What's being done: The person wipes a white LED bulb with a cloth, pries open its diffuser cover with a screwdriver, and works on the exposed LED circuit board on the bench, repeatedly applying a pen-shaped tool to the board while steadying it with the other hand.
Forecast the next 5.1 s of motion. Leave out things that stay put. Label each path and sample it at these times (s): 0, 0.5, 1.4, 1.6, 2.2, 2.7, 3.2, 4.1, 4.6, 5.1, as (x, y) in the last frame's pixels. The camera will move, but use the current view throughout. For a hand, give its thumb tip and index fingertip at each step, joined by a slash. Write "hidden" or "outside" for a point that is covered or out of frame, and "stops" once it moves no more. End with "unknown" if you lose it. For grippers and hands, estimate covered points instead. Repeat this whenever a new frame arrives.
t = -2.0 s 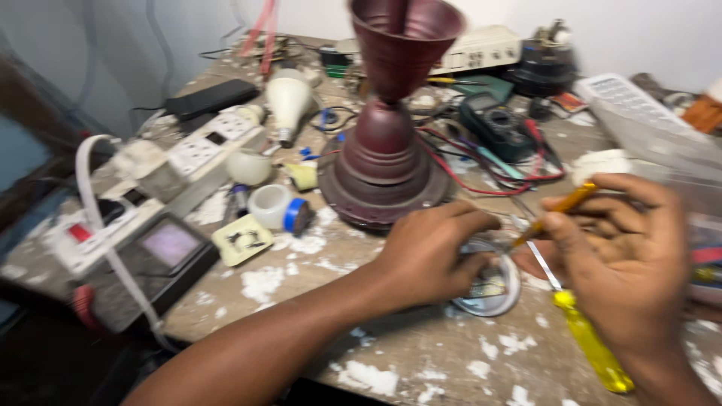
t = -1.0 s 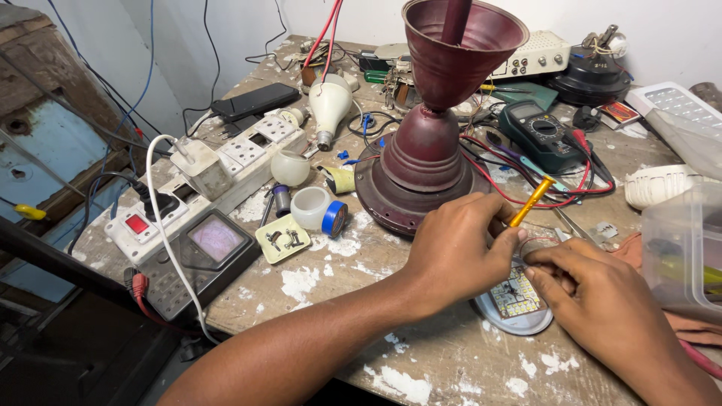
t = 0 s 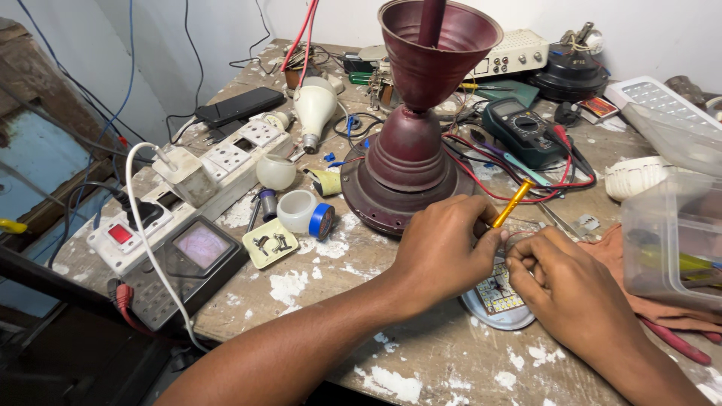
small orange precision screwdriver: (508, 209) (513, 213) (505, 247) stops
left hand: (498, 235)/(487, 225) (500, 239)/(491, 230) (494, 256)/(495, 242) (521, 258)/(528, 232) (514, 243)/(511, 235) (521, 235)/(521, 242) (527, 241)/(523, 242) (476, 259)/(468, 231) (317, 269)/(305, 264) (323, 272)/(304, 266)
right hand: (510, 268)/(519, 260) (522, 256)/(538, 251) (522, 257)/(525, 245) (533, 248)/(524, 248) (541, 243)/(521, 244) (539, 250)/(537, 231) (545, 248)/(550, 241) (533, 253)/(536, 243) (378, 277)/(378, 264) (389, 270)/(388, 250)

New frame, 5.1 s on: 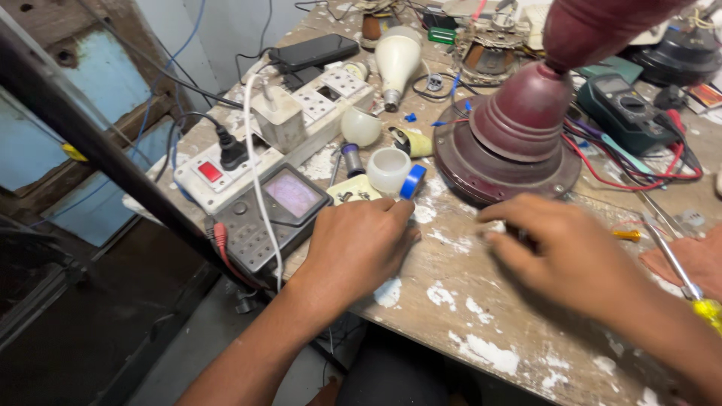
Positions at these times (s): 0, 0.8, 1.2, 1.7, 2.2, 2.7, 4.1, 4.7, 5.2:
small orange precision screwdriver: (624, 235) (624, 235) (605, 227) outside outside outside (658, 224) (652, 224) (658, 224)
left hand: (417, 235)/(397, 226) (602, 300)/(580, 243) (600, 298)/(575, 250) (598, 294)/(579, 243) (594, 287)/(562, 247) (555, 265)/(540, 257) (570, 261)/(547, 253) stops
right hand: (491, 241)/(487, 220) (627, 242)/(612, 223) (619, 240)/(624, 224) outside (699, 205)/(703, 202) (679, 211)/(678, 206) (654, 219)/(646, 198) (628, 226)/(631, 202) (624, 227)/(631, 206)

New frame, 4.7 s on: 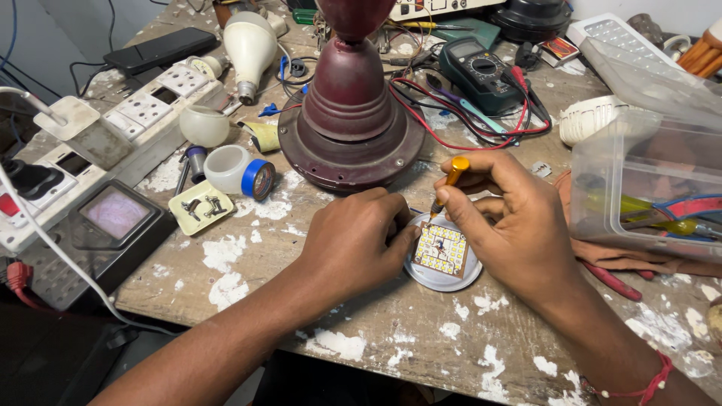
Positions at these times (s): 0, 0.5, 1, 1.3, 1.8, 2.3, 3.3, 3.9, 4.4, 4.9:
small orange precision screwdriver: (446, 189) (454, 188) (454, 196) (453, 195) (450, 199) (437, 207) (453, 189) stops
right hand: (445, 193)/(448, 167) (446, 193)/(450, 171) (443, 204)/(445, 190) (441, 207)/(443, 190) (439, 209)/(441, 193) (437, 216)/(423, 205) (439, 196)/(448, 151) (438, 194)/(446, 150) (449, 189)/(450, 149) (450, 191)/(443, 150)

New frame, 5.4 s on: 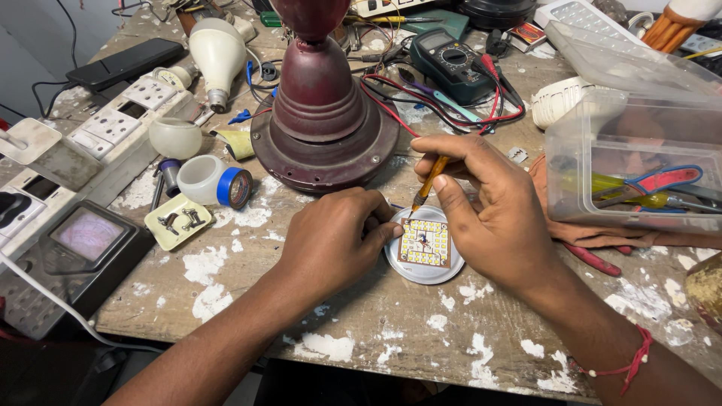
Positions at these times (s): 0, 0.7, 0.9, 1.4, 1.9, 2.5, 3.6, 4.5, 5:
small orange precision screwdriver: (428, 184) (458, 167) (458, 167) (455, 171) (456, 171) (448, 172) (192, 190) (189, 199) (189, 207)
round white plate with LED circuit board: (424, 244) (425, 244) (426, 244) (426, 243) (424, 240) (422, 243) (412, 248) (399, 253) (399, 253)
left hand: (396, 234)/(385, 225) (391, 230)/(389, 217) (390, 229)/(389, 219) (389, 228)/(385, 215) (386, 229)/(380, 213) (366, 209)/(361, 196) (206, 182)/(194, 175) (206, 193)/(194, 185) (212, 200)/(198, 192)
right hand: (430, 180)/(417, 143) (460, 161)/(466, 116) (461, 161)/(466, 118) (456, 165)/(461, 122) (459, 162)/(463, 120) (454, 166)/(464, 125) (392, 228)/(399, 214) (354, 238)/(357, 224) (287, 243)/(287, 230)

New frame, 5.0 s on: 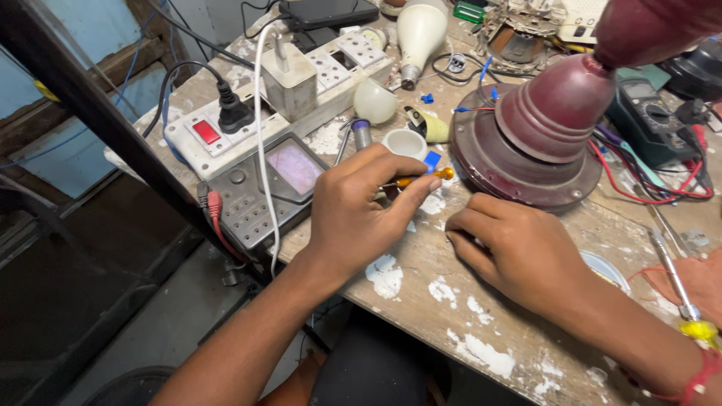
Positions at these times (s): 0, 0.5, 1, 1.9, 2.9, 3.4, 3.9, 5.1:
small orange precision screwdriver: (408, 180) (423, 187) (574, 239) (701, 235) (603, 255) (659, 245) (665, 253) (696, 269)
round white plate with LED circuit board: (605, 275) (605, 275) (605, 275) (609, 298) (583, 288) (630, 220) (645, 216) (669, 222)
left hand: (434, 182)/(423, 170) (439, 194)/(432, 176) (558, 246)/(562, 216) (583, 305)/(581, 242) (576, 301)/(572, 252) (630, 237)/(610, 194) (671, 271)/(667, 230) (643, 289)/(628, 202)
right hand: (453, 242)/(455, 229) (500, 257)/(499, 232) (594, 269)/(575, 242) outside/(690, 223) (593, 261)/(602, 268) (650, 217)/(635, 239) (667, 223)/(652, 237) (676, 228)/(671, 253)

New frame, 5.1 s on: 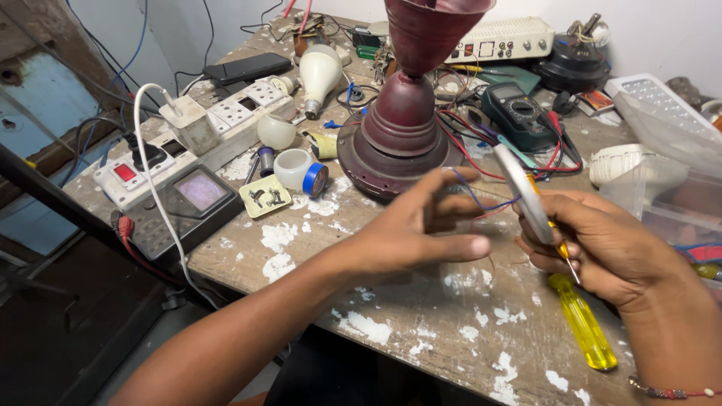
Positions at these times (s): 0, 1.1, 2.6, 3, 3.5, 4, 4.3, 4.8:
small orange precision screwdriver: (555, 231) (511, 223) (478, 219) (471, 228) (469, 224) (468, 223) (468, 218) (468, 217)
round white plate with LED circuit board: (522, 194) (465, 252) (464, 260) stops
left hand: (475, 247)/(473, 181) (424, 240)/(419, 232) (426, 267)/(422, 247) stops
right hand: (533, 199)/(534, 221) (494, 233)/(512, 241) (469, 225)/(468, 204) (459, 239)/(451, 224) (465, 233)/(454, 214) (458, 226)/(451, 207) (464, 223)/(466, 189) (466, 224)/(465, 183)

